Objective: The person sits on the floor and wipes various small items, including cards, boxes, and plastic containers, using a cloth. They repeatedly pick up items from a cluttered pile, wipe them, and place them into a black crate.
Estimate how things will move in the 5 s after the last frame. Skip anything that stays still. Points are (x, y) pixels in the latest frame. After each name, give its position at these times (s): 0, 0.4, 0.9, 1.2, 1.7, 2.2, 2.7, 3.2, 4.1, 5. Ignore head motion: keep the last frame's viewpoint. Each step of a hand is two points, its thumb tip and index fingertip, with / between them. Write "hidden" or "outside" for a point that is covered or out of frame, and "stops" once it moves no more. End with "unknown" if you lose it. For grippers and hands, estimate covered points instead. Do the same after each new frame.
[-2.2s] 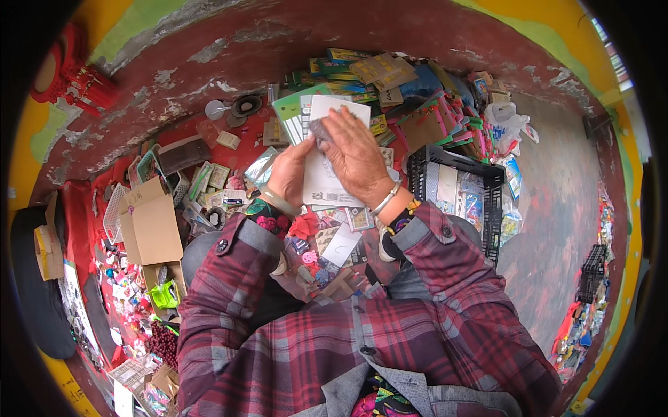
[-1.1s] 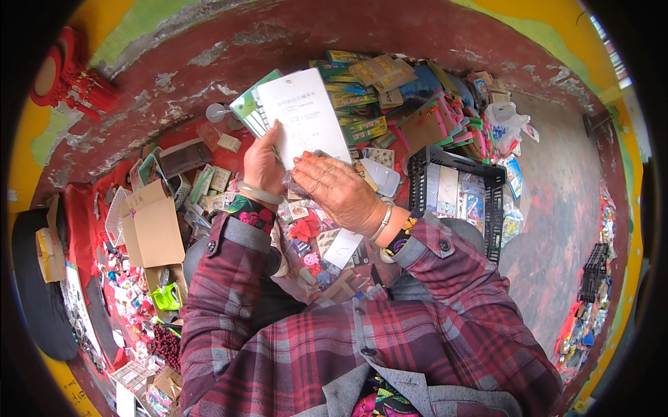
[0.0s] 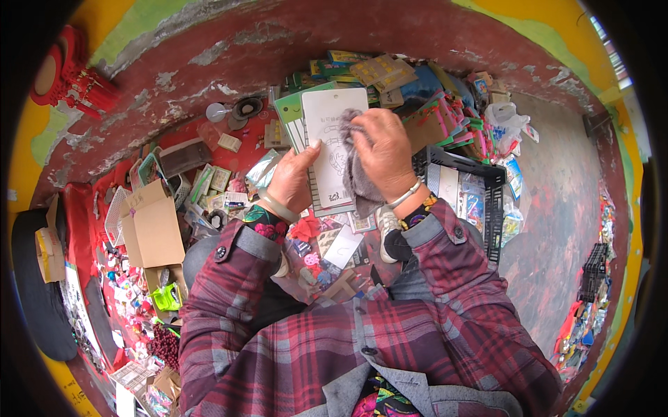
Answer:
grey cloth: (359, 162) (397, 166) (398, 169) (416, 163) (404, 169) (394, 174) (388, 174) (387, 177) (338, 192) (482, 272)
stack of white and green cards: (331, 149) (331, 147) (346, 157) (347, 143) (346, 155) (341, 161) (339, 162) (338, 162) (287, 118) (504, 225)
left hand: (315, 143)/(327, 136) (311, 142)/(320, 133) (329, 158)/(340, 155) (309, 144)/(322, 139) (315, 147)/(326, 144) (325, 154)/(335, 149) (334, 160)/(344, 154) (335, 164)/(344, 155) (276, 121)/(285, 110) (315, 151)/(326, 146)
right hand: (360, 135)/(359, 124) (382, 117)/(377, 126) (377, 129)/(368, 127) (398, 118)/(390, 116) (383, 129)/(375, 129) (374, 134)/(364, 133) (368, 138)/(360, 137) (366, 137)/(355, 135) (333, 141)/(321, 147) (502, 253)/(502, 247)

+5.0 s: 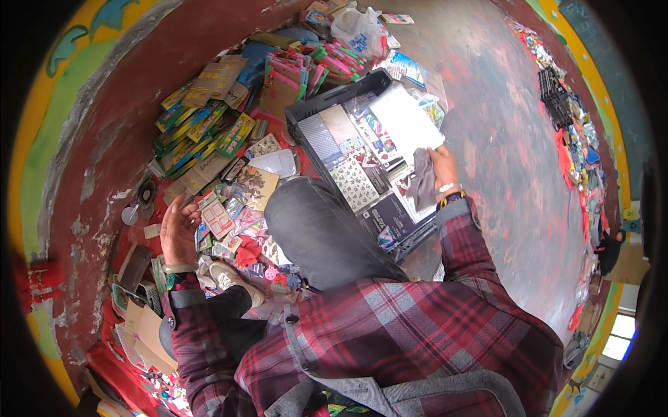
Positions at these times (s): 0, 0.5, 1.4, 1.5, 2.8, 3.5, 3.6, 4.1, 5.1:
grey cloth: (422, 179) (367, 185) (354, 157) (350, 150) (231, 192) (231, 197) (234, 198) (227, 188) (214, 201)
stack of white and green cards: (406, 122) (357, 138) (330, 134) (327, 129) stops
red and white label pack: (216, 217) (216, 217) (216, 217) (216, 217) (216, 217) (221, 212) (220, 212) (116, 204) (113, 239)
left hand: (172, 209)/(182, 195) (253, 237)/(259, 234) (244, 246)/(252, 252) (243, 247)/(250, 254) (233, 224)/(227, 226) (241, 221)/(240, 222) (240, 222)/(238, 223) (159, 207)/(163, 196) (137, 224)/(150, 200)
right hand: (429, 147)/(425, 142) (372, 161)/(369, 158) (346, 141)/(345, 143) (342, 130)/(339, 134) (214, 151)/(211, 160) (212, 159)/(209, 170) (212, 156)/(210, 167) (185, 172)/(186, 171) (178, 177)/(185, 184)

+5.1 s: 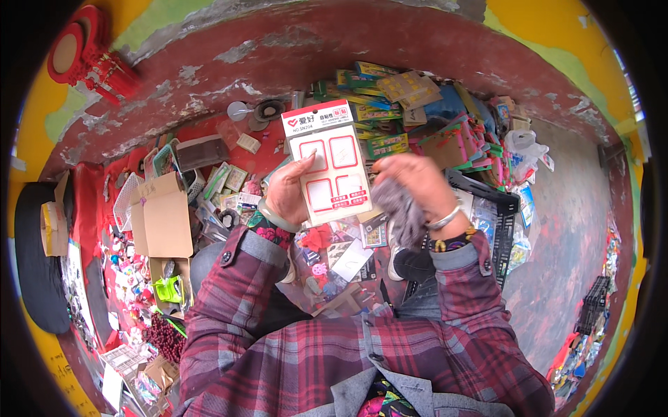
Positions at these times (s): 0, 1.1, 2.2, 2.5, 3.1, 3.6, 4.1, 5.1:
grey cloth: (401, 211) (333, 169) hidden hidden (357, 177) (357, 145) (373, 139) hidden
red and white label pack: (329, 163) (354, 174) (345, 136) (330, 156) (338, 161) (363, 196) (363, 191) (325, 166)
left hand: (310, 152)/(336, 144) (314, 148)/(353, 145) (299, 136)/(308, 126) (315, 148)/(333, 138) (299, 138)/(339, 130) (327, 157)/(367, 158) (327, 154)/(365, 156) (289, 144)/(313, 142)
right hand: (392, 162)/(383, 170) (347, 188)/(337, 164) (376, 173)/(379, 169) (343, 205)/(351, 197) (355, 195)/(356, 157) (357, 169)/(358, 141) (364, 163)/(370, 135) (350, 200)/(352, 195)

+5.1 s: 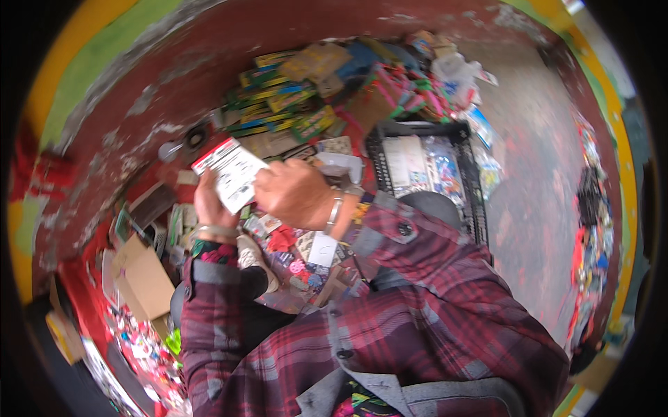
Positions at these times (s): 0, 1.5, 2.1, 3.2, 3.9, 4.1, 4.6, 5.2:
grey cloth: hidden (422, 184) hidden (372, 235) (364, 240) (371, 212) (369, 181) (366, 189)
red and white label pack: (233, 174) (408, 155) stops
left hand: (206, 166)/(226, 154) (287, 170)/(308, 167) (258, 176)/(304, 161) (200, 168)/(229, 152) (268, 203)/(275, 212) (296, 243)/(296, 242) (316, 252)/(312, 249) (309, 249)/(309, 245)
right hand: (269, 196)/(268, 190) (420, 161)/(414, 161) (304, 176)/(311, 173) (332, 224)/(332, 221) (327, 203)/(327, 206) (344, 167)/(342, 173) (367, 134)/(362, 150) (358, 143)/(352, 159)

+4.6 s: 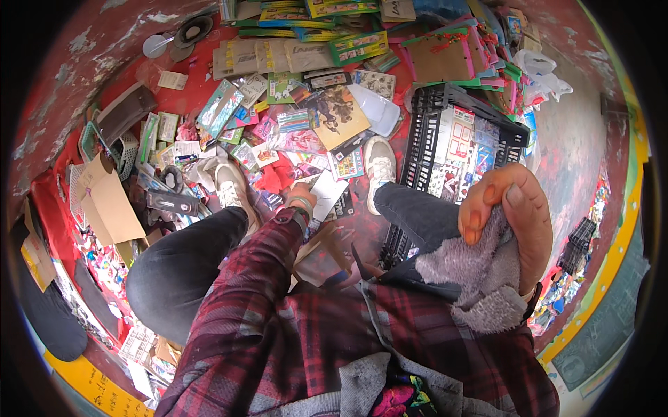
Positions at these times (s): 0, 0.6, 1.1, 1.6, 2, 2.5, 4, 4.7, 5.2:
grey cloth: (478, 273) (469, 289) (467, 287) (463, 293) (468, 273) (453, 245) (263, 285) (273, 228) (364, 187)
white and tan booklet: (327, 194) (314, 199) (303, 153) (313, 155) (278, 166) (148, 353) (204, 349) (195, 358) (216, 350)
pink illustrated card in clear sleeve: (299, 137) (299, 137) (299, 137) (304, 119) (304, 124) (306, 224) (237, 152) (215, 156) (300, 222)
left hand: (310, 195)/(305, 188) (304, 193)/(305, 187) (278, 141)/(265, 133) (297, 148)/(292, 146) (277, 148)/(280, 143) (195, 190)/(198, 160) (206, 186)/(242, 127) (173, 146)/(247, 130) (235, 166)/(293, 142)
right hand: (514, 188)/(488, 200) (498, 201)/(468, 213) (485, 209)/(456, 221) (477, 214)/(449, 226) (488, 185)/(460, 192) (443, 187)/(412, 161) (256, 244)/(204, 220) (260, 293)/(217, 285) (413, 106)/(401, 51)

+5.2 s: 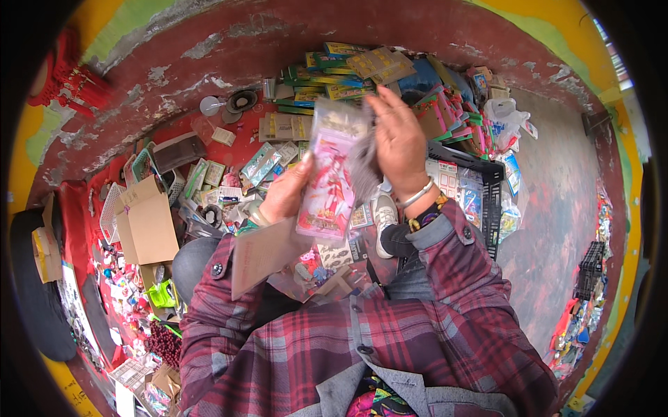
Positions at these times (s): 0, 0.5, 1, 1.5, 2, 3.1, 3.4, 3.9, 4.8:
grey cloth: (363, 165) (344, 210) (360, 194) (377, 175) (319, 208) (342, 191) (388, 143) (356, 183) (416, 116)
white and tan booklet: (266, 253) (267, 234) (276, 240) (271, 237) (269, 249) (271, 264) (270, 264) (263, 264) (255, 264)
pink illustrated card in clear sleeve: (334, 172) (292, 136) (298, 127) (293, 133) (314, 137) (338, 191) (349, 194) (340, 209) (333, 197)
left hand: (301, 155)/(329, 152) (263, 130)/(290, 128) (275, 132)/(303, 128) (286, 143)/(298, 129) (307, 172)/(320, 146) (335, 218)/(357, 180) (333, 223)/(355, 186) (334, 211)/(348, 197) (325, 192)/(339, 190)
right hand: (380, 125)/(371, 103) (327, 178)/(323, 175) (345, 173)/(337, 150) (391, 125)/(377, 126) (328, 208)/(307, 177) (349, 153)/(343, 134) (410, 101)/(394, 101) (356, 174)/(340, 146) (433, 95)/(429, 93)

